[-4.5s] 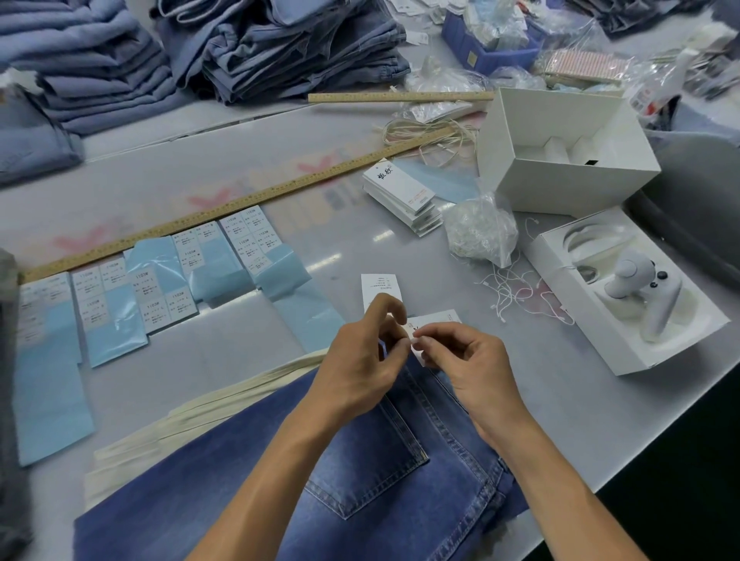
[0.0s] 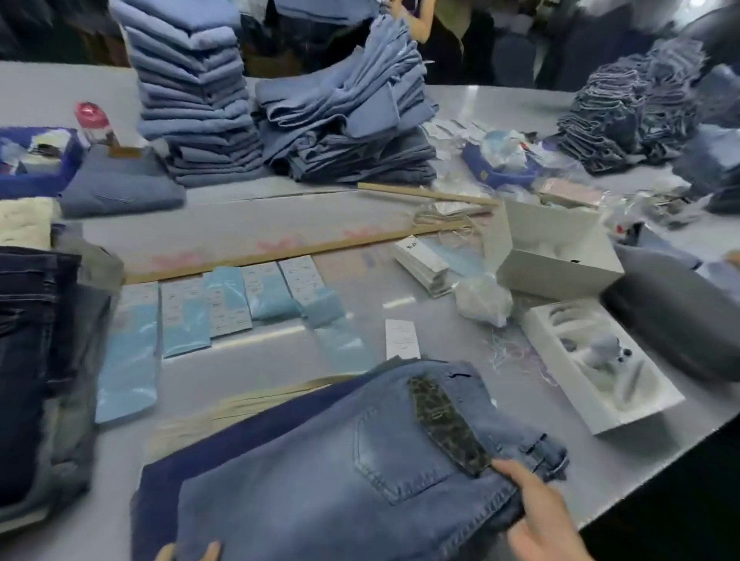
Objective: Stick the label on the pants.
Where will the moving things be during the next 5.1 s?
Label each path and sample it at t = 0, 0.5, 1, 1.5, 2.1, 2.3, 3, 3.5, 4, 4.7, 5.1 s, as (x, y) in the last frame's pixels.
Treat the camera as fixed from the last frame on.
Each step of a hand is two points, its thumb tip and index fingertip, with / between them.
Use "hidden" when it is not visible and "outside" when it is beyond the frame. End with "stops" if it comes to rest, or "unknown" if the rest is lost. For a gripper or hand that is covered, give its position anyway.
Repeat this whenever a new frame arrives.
light blue jeans with camouflage pocket flap: hidden hidden hidden (332, 478) (330, 489) (328, 486) (320, 487) (319, 492) (319, 493) (344, 472) (349, 450)

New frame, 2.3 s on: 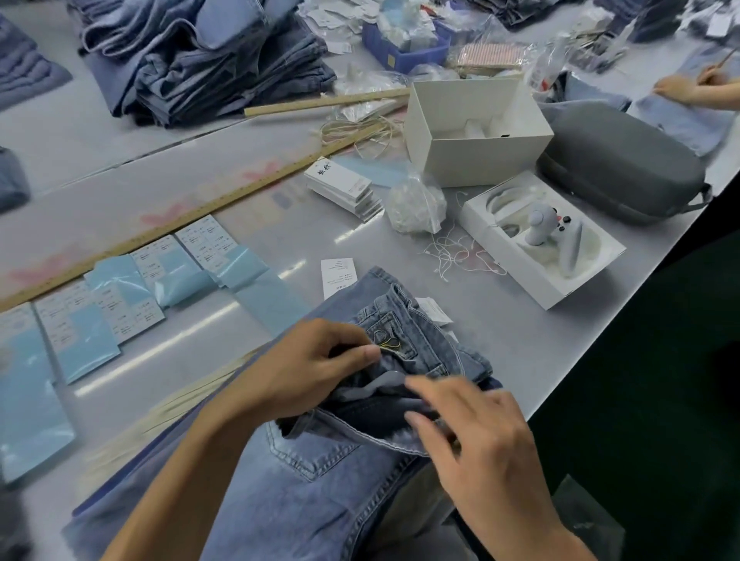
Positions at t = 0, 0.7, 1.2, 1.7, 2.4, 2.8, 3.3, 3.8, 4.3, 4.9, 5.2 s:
light blue jeans with camouflage pocket flap: (306, 440) (300, 443) (301, 448) (300, 450) (333, 418) (347, 395) stops
left hand: (381, 346)/(369, 375) (365, 392)/(354, 391) (354, 417)/(347, 391) (288, 331)/(310, 309) (338, 401)/(331, 359) unknown
right hand: (405, 417)/(406, 383) (377, 424)/(375, 425) (381, 439)/(389, 436) (421, 347)/(424, 363) (371, 355)/(363, 318) unknown

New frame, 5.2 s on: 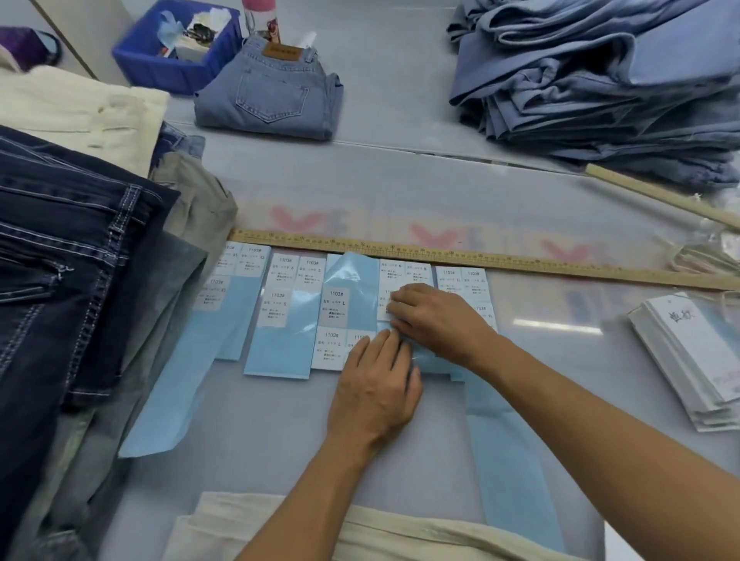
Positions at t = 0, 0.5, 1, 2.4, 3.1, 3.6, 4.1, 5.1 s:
small white size sticker: (387, 307) (388, 308) (392, 301) outside outside outside outside outside
white hang tag with black characters: (697, 342) (697, 342) (697, 342) (697, 342) (697, 342) (697, 342) (691, 326) outside
left hand: (409, 364)/(399, 339) (410, 361)/(400, 344) (411, 363)/(401, 348) outside outside outside outside/(721, 357) outside
right hand: (395, 316)/(400, 316) (384, 317)/(389, 306) (385, 307)/(387, 300) outside outside outside outside outside

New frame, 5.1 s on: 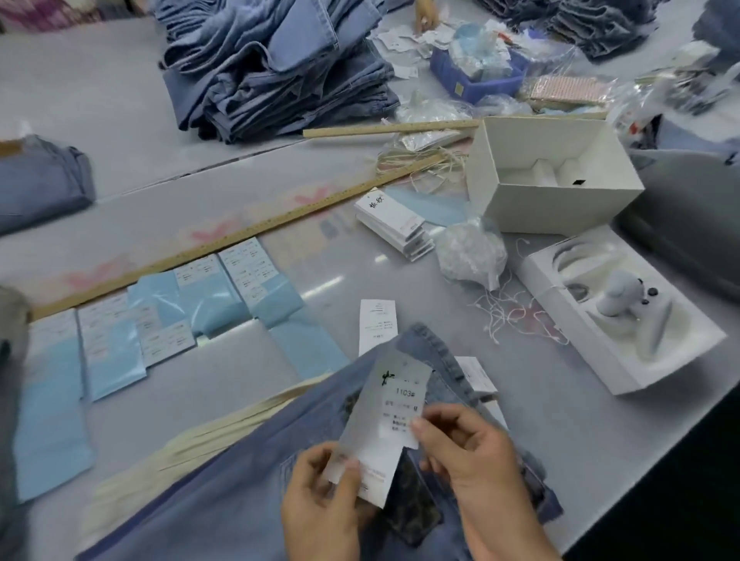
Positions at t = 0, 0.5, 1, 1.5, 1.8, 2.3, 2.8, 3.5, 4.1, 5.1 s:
small white size sticker: (401, 411) (376, 442) (372, 432) (357, 495) (385, 465) (402, 468) (405, 470) (408, 471) (409, 499) (409, 512)
white hang tag with black characters: (379, 426) (377, 432) (375, 418) (355, 478) (379, 451) (399, 456) (402, 465) (407, 471) (412, 493) (413, 506)
white tag string: hidden hidden hidden hidden (507, 327) (500, 358) (493, 370) (495, 365) (389, 434) (397, 420)
left hand: (358, 466)/(345, 456) (372, 489)/(355, 458) (378, 474)/(354, 441) (339, 422)/(344, 421) (349, 387)/(368, 392) (373, 396)/(378, 388) (377, 401)/(380, 390) (380, 399)/(383, 390) (363, 422)/(372, 418) (355, 436)/(369, 429)
right hand: (409, 426)/(414, 426) (382, 453)/(386, 448) (380, 434)/(377, 431) (404, 419)/(401, 400) (506, 342)/(503, 343) (515, 383)/(511, 384) (507, 371)/(491, 365) (509, 373)/(505, 362) (400, 436)/(393, 426) (398, 444)/(388, 436)

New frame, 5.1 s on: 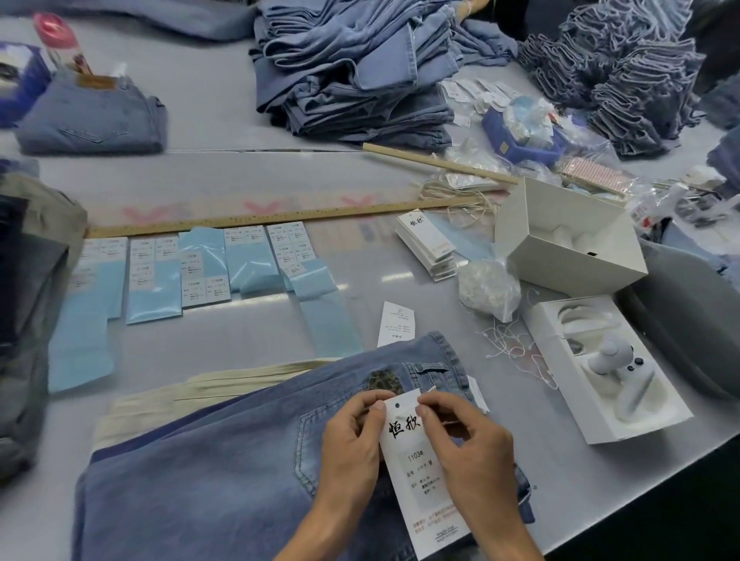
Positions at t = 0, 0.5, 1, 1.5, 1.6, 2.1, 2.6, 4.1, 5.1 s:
small white size sticker: (421, 470) (423, 473) (420, 473) (412, 437) (377, 333) hidden hidden hidden hidden
white hang tag with black characters: (421, 470) (423, 473) (420, 473) (410, 432) (375, 331) (371, 288) (490, 361) (494, 397) (489, 394)
white tag string: (425, 393) (408, 398) (395, 401) (378, 358) (333, 293) (337, 273) (459, 363) (425, 359) (429, 358)
left hand: (382, 401)/(399, 396) (380, 401)/(398, 397) (380, 399)/(398, 396) (373, 371)/(377, 351) (311, 302)/(315, 291) (325, 272)/(319, 264) (455, 375)/(485, 342) (419, 358)/(430, 355) (422, 354)/(429, 354)
right hand: (420, 414)/(417, 403) (418, 401)/(414, 394) (404, 419)/(399, 408) (440, 403)/(443, 370) (449, 399)/(454, 370) (477, 392)/(475, 364) (465, 380)/(468, 347) (429, 360)/(428, 356) (433, 363)/(428, 358)

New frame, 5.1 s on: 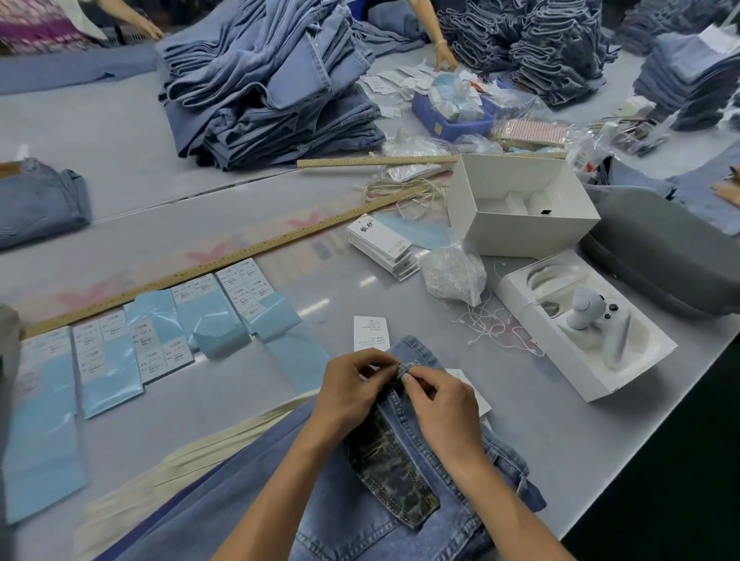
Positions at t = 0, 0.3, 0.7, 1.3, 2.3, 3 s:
white hang tag with black characters: (468, 391) (428, 367) (416, 363) (429, 401) (428, 418) (428, 418)
white tag string: (400, 370) (374, 349) (360, 350) (370, 351) (410, 365) (408, 378)
left hand: (393, 368)/(399, 366) (339, 338)/(344, 333) (329, 334)/(332, 324) (356, 332)/(362, 320) (392, 372)/(406, 363) (405, 375)/(399, 360)
right hand: (406, 374)/(400, 370) (420, 388)/(428, 356) (433, 379)/(420, 354) (396, 427)/(390, 409) (420, 376)/(419, 362) (413, 381)/(412, 370)

